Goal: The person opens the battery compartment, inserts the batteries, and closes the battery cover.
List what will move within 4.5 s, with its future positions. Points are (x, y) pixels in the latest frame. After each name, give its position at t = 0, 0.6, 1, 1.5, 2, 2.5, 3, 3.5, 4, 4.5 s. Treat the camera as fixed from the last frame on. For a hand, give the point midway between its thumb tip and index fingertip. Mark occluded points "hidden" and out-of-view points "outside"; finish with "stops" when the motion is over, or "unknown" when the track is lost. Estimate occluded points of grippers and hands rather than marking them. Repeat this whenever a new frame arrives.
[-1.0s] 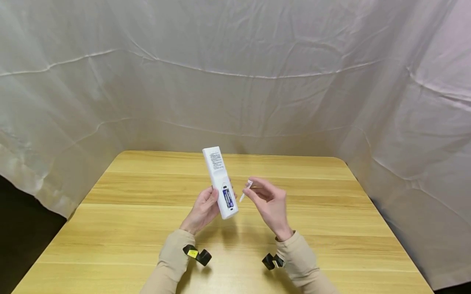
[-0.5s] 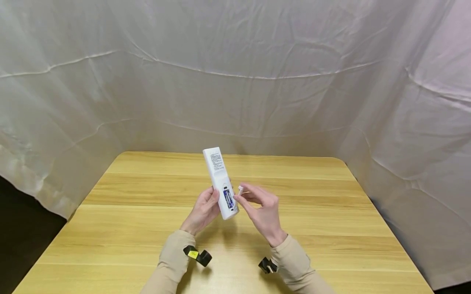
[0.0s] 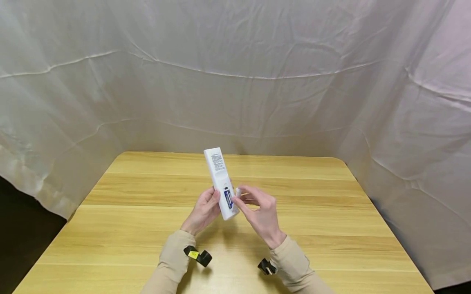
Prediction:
white remote control: (221, 183) (222, 185) (224, 186) (224, 186) (224, 186) (224, 186) (223, 186) (228, 186) (222, 198) (212, 209)
white battery cover: (236, 197) (235, 200) (233, 200) (232, 200) (231, 200) (229, 202) (229, 203) hidden hidden hidden
left hand: (226, 186) (229, 188) (230, 189) (230, 189) (231, 190) (231, 190) (231, 189) (232, 189) (225, 202) (214, 212)
right hand: (236, 194) (233, 197) (231, 198) (231, 197) (230, 197) (231, 196) (231, 196) (249, 187) stops

